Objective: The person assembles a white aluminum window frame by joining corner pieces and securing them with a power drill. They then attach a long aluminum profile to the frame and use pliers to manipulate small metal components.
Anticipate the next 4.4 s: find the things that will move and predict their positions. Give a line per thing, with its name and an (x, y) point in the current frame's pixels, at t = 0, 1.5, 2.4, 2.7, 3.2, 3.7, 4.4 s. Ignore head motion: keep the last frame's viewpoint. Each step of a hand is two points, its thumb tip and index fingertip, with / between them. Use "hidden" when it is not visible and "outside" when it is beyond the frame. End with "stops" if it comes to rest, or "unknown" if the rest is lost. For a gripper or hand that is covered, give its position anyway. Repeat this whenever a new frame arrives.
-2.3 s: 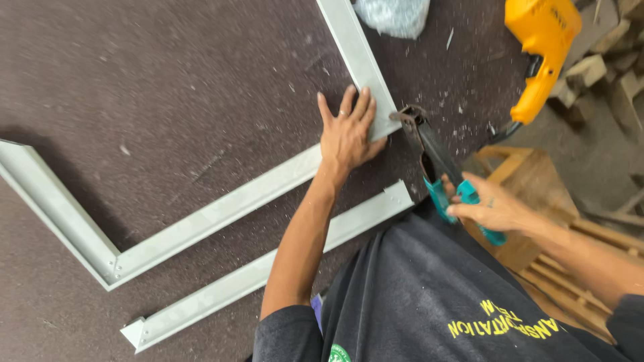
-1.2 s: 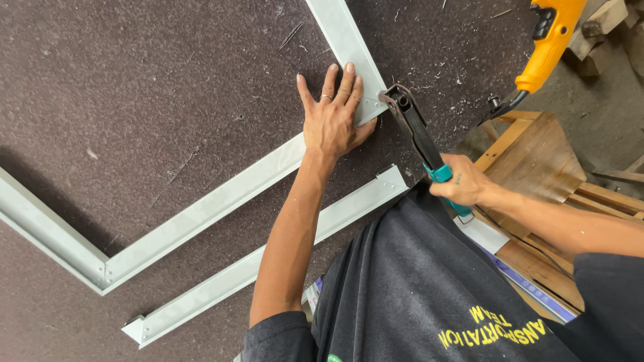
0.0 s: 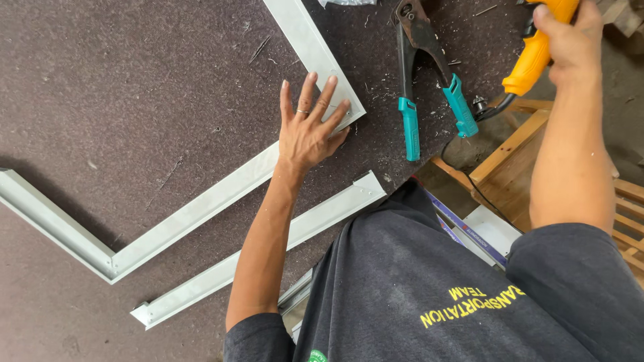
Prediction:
yellow power drill: (548, 25) (400, 153) (363, 153) (364, 142) (372, 127) (482, 76) outside
white U-shaped aluminum frame: (233, 188) (217, 200) (209, 201) (210, 200) (213, 199) (225, 201) (205, 182)
left hand: (348, 134)/(350, 104) (350, 137)/(331, 85) (350, 135)/(334, 84) (351, 135)/(334, 83) (347, 131)/(329, 80) (347, 135)/(326, 83) (331, 97)/(318, 90)
right hand: (538, 13)/outside (507, 177)/(486, 107) (469, 169)/(434, 99) (463, 154)/(430, 88) (470, 149)/(433, 79) (540, 110)/(523, 49) outside

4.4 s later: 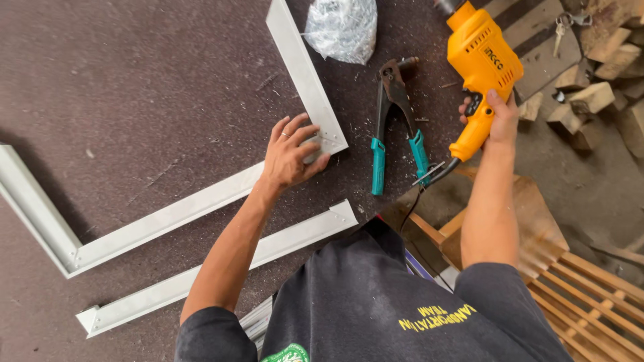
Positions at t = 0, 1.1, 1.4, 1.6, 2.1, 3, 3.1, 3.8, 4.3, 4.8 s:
hand riveter with teal handles: (395, 113) (387, 42) (355, 49) (359, 53) (413, 126) (406, 212) (403, 214) (397, 207) (402, 214) (397, 205)
yellow power drill: (485, 65) (479, 132) stops
white U-shaped aluminum frame: (206, 201) (229, 235) stops
small metal rivet: hidden outside outside outside (386, 22) hidden hidden hidden hidden hidden
left hand: (326, 155)/(317, 148) outside outside outside (409, 111)/(377, 8) (393, 181)/(410, 181) (387, 182)/(405, 184) (378, 178)/(401, 183) (382, 183)/(404, 187) (382, 177)/(400, 177)
right hand: (491, 91)/(490, 81) (379, 68)/(390, 17) (350, 70)/(358, 24) (353, 79)/(359, 32) (397, 131)/(413, 97) (414, 260)/(405, 238) (413, 261)/(403, 241) (397, 246)/(402, 234) (402, 254)/(402, 243) (400, 249)/(401, 238)

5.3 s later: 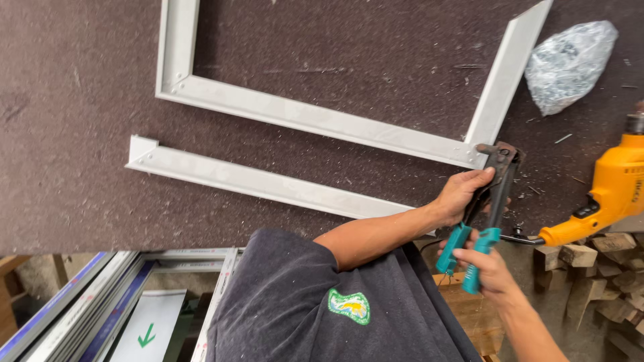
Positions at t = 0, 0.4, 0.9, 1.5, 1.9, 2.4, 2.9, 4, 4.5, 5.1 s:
hand riveter with teal handles: (488, 206) (503, 214) (518, 219) (538, 173) (443, 260) stops
white U-shaped aluminum frame: (322, 122) (322, 122) (322, 122) (322, 122) (324, 119) (314, 139) (322, 128) (285, 150) (257, 147) (256, 143)
long white aluminum profile: (277, 187) (277, 187) (277, 187) (277, 187) (284, 186) (356, 212) (429, 140) (449, 75) outside outside
left hand: (489, 168)/(503, 177) (475, 168)/(488, 183) (496, 180)/(504, 193) (295, 97)/(285, 73) (196, 38)/(129, 12) (164, 36)/(148, 27) outside outside outside outside
right hand: (460, 251)/(453, 235) (479, 255)/(483, 224) (436, 244)/(438, 239) (479, 190)/(486, 191) (364, 226)/(373, 193) (426, 242)/(431, 210) (485, 246)/(524, 221) (641, 2)/outside outside outside

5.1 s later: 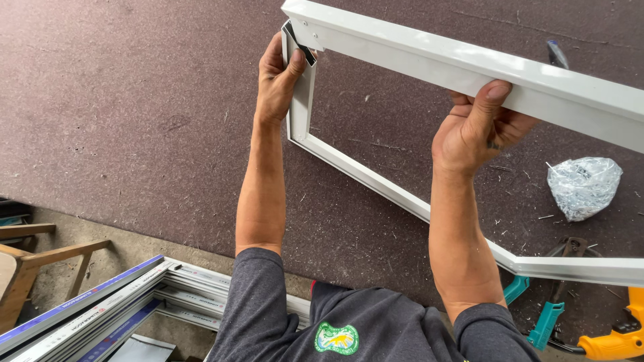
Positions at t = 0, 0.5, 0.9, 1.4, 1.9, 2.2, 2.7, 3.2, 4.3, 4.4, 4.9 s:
white U-shaped aluminum frame: (382, 186) (384, 188) (388, 189) (388, 188) (391, 189) (433, 184) (460, 179) (508, 219) (488, 218) stops
long white aluminum profile: (493, 72) (502, 70) (504, 61) (504, 59) (503, 67) (525, 75) (505, 61) (557, 94) (543, 105) (540, 107) (535, 112)
left hand: (302, 56)/(305, 38) (306, 54)/(309, 39) (307, 53)/(310, 38) (305, 52)/(310, 37) (316, 44)/(319, 31) outside outside outside outside outside outside
right hand: (495, 96)/(520, 83) (508, 96)/(529, 81) (513, 76)/(532, 65) (512, 80)/(530, 63) (502, 85)/(521, 70) (485, 77)/(486, 73) outside outside outside outside outside

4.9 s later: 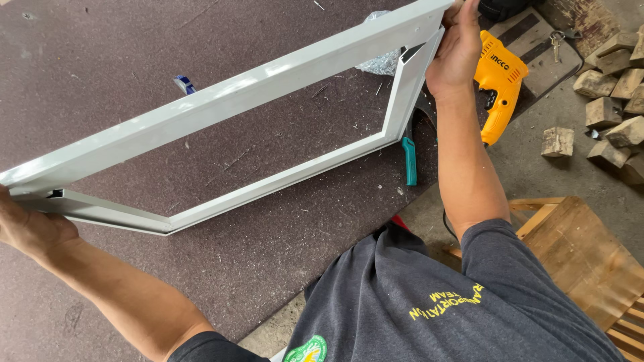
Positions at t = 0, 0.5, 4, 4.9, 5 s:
white U-shaped aluminum frame: (287, 180) (282, 181) (266, 248) (247, 256) (244, 256)
long white aluminum profile: (236, 96) (237, 119) (193, 170) (156, 194) (154, 194)
left hand: outside/(10, 183) (27, 209)/(30, 192) (107, 227)/(114, 216) (90, 217)/(100, 201) (82, 219)/(95, 201)
right hand: (474, 6)/(439, 4) (419, 27)/(426, 7) (165, 182)/(142, 158) (119, 251)/(67, 247) (116, 248)/(62, 243)

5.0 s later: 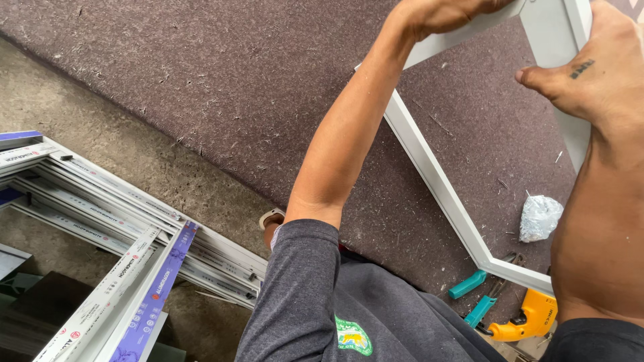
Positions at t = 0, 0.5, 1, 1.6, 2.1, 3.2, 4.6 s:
white U-shaped aluminum frame: (431, 173) (431, 165) (429, 169) (429, 173) (429, 181) (430, 184) (413, 178)
long white aluminum profile: (576, 131) (581, 122) (574, 131) (588, 131) (582, 131) (556, 118) (538, 122)
left hand: outside/(497, 1) outside outside/(502, 6) (529, 10)/outside (517, 15)/outside (491, 25)/(497, 7) (492, 30)/(473, 43)
right hand: (522, 75)/(560, 26) (521, 69)/(555, 27) (520, 77)/(560, 36) (525, 69)/(557, 41) (524, 72)/(554, 46) (512, 51)/(538, 20) (514, 57)/(527, 45)

